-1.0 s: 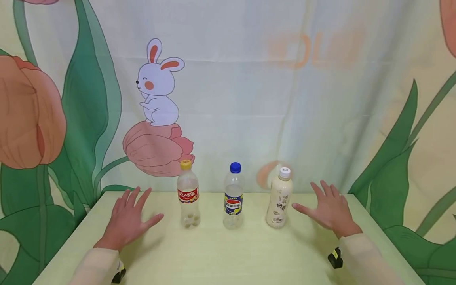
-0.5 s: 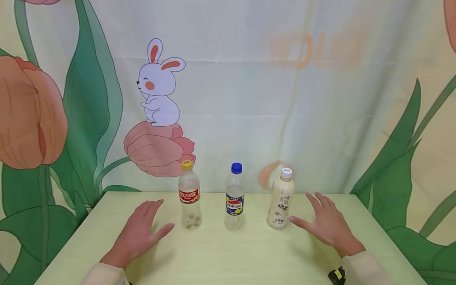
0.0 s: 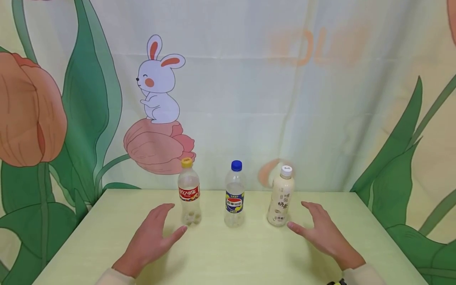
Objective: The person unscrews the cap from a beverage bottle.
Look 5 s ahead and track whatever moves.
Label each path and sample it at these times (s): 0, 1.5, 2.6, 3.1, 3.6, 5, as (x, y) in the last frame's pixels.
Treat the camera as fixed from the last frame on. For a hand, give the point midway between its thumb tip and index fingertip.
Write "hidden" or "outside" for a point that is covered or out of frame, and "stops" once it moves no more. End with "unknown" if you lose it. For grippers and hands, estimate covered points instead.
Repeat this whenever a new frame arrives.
left hand: (181, 207) (210, 204) (223, 191) (227, 186) (230, 186) (232, 189)
right hand: (283, 204) (253, 196) (233, 166) (231, 161) (227, 162) (227, 162)

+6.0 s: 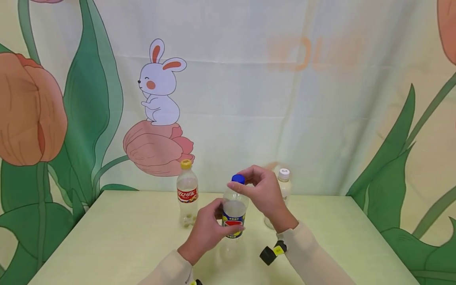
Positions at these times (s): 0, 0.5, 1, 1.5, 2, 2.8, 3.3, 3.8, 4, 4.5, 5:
clear bottle with blue and yellow label: (234, 222) (234, 230) stops

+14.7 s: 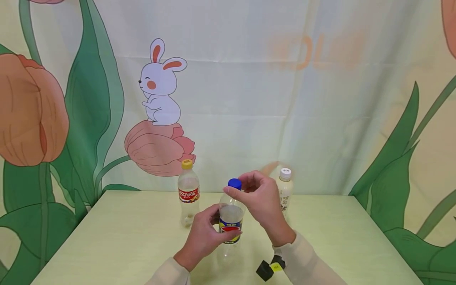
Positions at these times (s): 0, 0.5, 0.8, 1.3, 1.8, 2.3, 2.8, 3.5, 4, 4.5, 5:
clear bottle with blue and yellow label: (231, 226) (230, 225) (230, 225) (230, 225) (231, 224) (229, 217) (233, 208) (231, 206) stops
blue bottle cap: (234, 184) (233, 182) (233, 183) (235, 183) (236, 181) (237, 183) (232, 207) (230, 235) (228, 242) (228, 246) (228, 247)
left hand: (231, 210) (231, 209) (230, 207) (231, 208) (231, 207) (229, 202) (229, 195) (229, 193) (230, 190) stops
right hand: (226, 180) (225, 177) (225, 177) (226, 180) (227, 177) (228, 179) (225, 201) (223, 226) (222, 232) stops

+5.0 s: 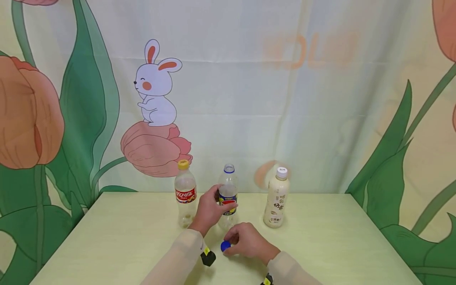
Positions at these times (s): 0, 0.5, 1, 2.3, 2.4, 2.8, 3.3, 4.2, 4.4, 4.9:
left hand: (226, 188) (226, 188) (225, 189) (222, 202) (224, 201) (234, 202) (249, 203) (258, 196) (260, 195) (266, 195)
right hand: (219, 235) (221, 236) (220, 234) (234, 213) (237, 211) (251, 195) (270, 173) (272, 167) stops

